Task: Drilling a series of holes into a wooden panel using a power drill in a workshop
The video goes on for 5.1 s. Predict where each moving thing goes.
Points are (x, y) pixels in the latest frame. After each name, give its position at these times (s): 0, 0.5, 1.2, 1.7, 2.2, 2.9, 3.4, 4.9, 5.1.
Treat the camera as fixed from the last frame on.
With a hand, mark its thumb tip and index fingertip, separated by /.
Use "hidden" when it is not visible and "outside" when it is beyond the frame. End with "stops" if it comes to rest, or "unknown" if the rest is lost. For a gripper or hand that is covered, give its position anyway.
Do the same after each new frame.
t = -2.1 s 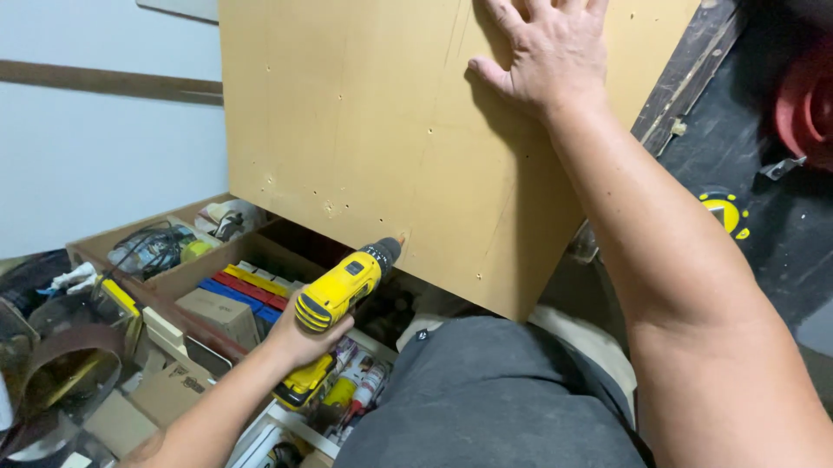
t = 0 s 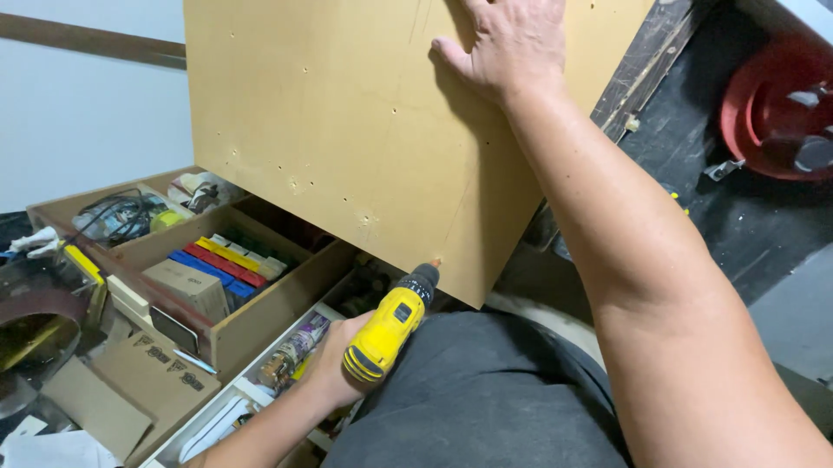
yellow cordless power drill: (388, 331) (384, 325) (341, 332) (335, 301) (341, 280) (346, 287) (256, 286) (260, 254) (260, 255)
large tan wooden panel with drilled holes: hidden hidden (341, 124) (316, 164) (313, 162) (317, 154) stops
left hand: (391, 352)/(390, 345) (388, 350)/(389, 336) (351, 365)/(350, 333) (352, 326)/(344, 322) (352, 305)/(332, 278) (356, 311)/(347, 289) (281, 311)/(262, 339) (289, 259)/(275, 278) (287, 262)/(279, 272)

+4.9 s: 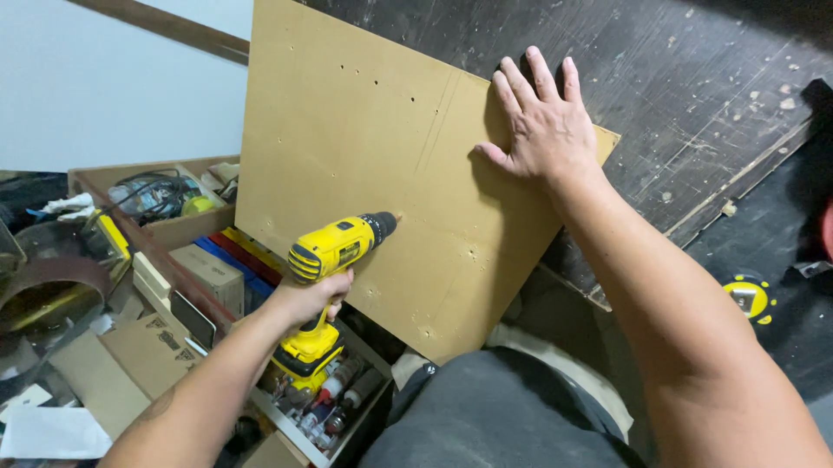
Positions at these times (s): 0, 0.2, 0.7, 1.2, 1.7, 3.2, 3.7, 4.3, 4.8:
yellow cordless power drill: (328, 266) (328, 268) (253, 245) (254, 232) (261, 218) (184, 200) (196, 176) (206, 174) (210, 177)
left hand: (354, 276)/(339, 293) (352, 279)/(343, 287) (277, 263)/(290, 250) (279, 240)/(287, 234) (290, 228)/(287, 230) (213, 206)/(224, 203) (227, 183)/(226, 184) (237, 181)/(232, 182) (238, 183)/(231, 184)

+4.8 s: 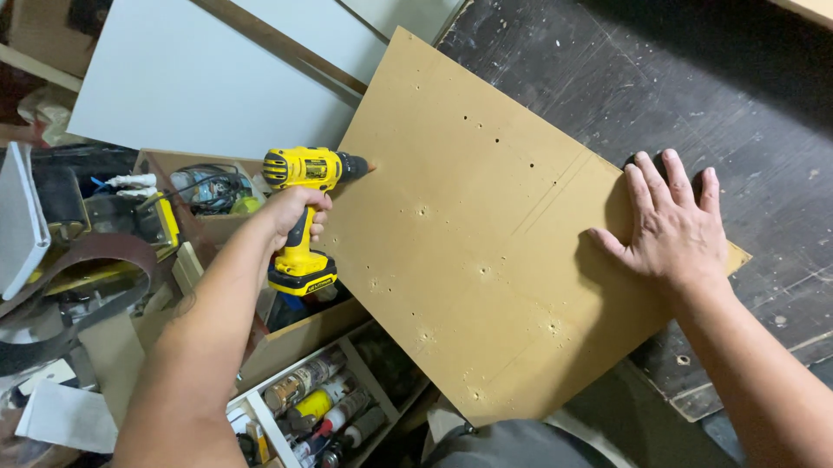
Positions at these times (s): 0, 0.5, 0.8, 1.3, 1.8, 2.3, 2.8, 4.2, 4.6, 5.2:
yellow cordless power drill: (305, 195) (299, 188) (248, 168) (265, 56) (276, 29) (276, 17) (281, 15) (257, 12) (292, 16) (303, 14)
large tan wooden panel with drilled holes: (505, 231) (502, 230) (477, 221) (423, 183) (413, 165) (414, 166) (411, 161) (389, 133) (387, 127) (390, 124)
left hand: (328, 206)/(322, 206) (322, 200)/(312, 202) (274, 178)/(278, 183) (290, 78)/(282, 75) (297, 47)/(293, 48) (297, 38)/(295, 42) (304, 40)/(300, 42) (281, 35)/(272, 35) (308, 41)/(303, 40) (322, 36)/(317, 36)
right hand: (590, 235)/(633, 164) (591, 234)/(633, 166) (568, 218)/(610, 152) (512, 172)/(552, 109) (505, 157)/(531, 94) (505, 160)/(532, 96) (501, 158)/(530, 96) (477, 119)/(504, 60) (474, 116)/(502, 54) (474, 115)/(498, 52)

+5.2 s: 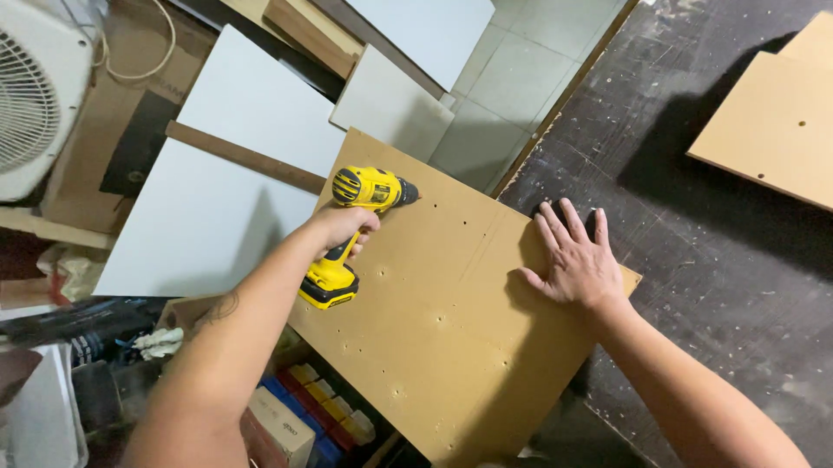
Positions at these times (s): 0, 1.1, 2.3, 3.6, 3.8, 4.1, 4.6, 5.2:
yellow cordless power drill: (358, 212) (306, 170) (366, 201) (384, 190) (384, 189) (385, 190) (227, 288) (251, 380)
large tan wooden panel with drilled holes: (440, 289) (409, 259) (404, 244) (405, 245) (405, 246) (404, 243) (439, 229) (452, 225)
left hand: (377, 228)/(371, 228) (325, 190)/(318, 192) (381, 223)/(373, 225) (390, 213)/(384, 212) (393, 212)/(387, 212) (393, 211)/(385, 209) (261, 320)/(280, 297) (270, 398)/(283, 382)
right hand: (525, 276)/(539, 218) (487, 243)/(501, 187) (504, 221)/(524, 175) (507, 229)/(518, 184) (508, 228)/(518, 185) (506, 224)/(517, 178) (578, 292)/(618, 261) (568, 388)/(590, 404)

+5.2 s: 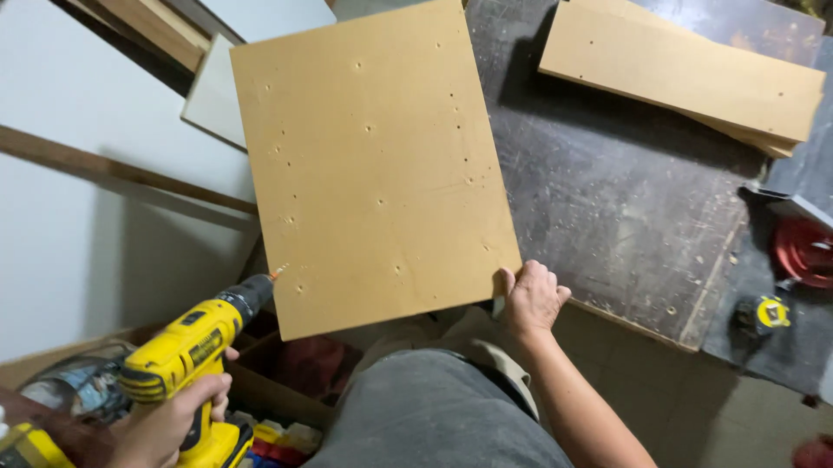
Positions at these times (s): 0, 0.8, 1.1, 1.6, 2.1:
yellow cordless power drill: (193, 364) (275, 429) (337, 416) (432, 415) (433, 407)
large tan wooden panel with drilled holes: (375, 165) (403, 185) (419, 200) (426, 205) (429, 200)
left hand: (225, 375)/(235, 357) (304, 442)/(310, 416) (352, 441)/(347, 436) (445, 437)/(434, 407) (449, 421)/(437, 412)
right hand: (505, 272)/(522, 281) (469, 346)/(469, 358) (499, 338)/(518, 348) (510, 200)/(514, 159) (503, 194)/(506, 148)

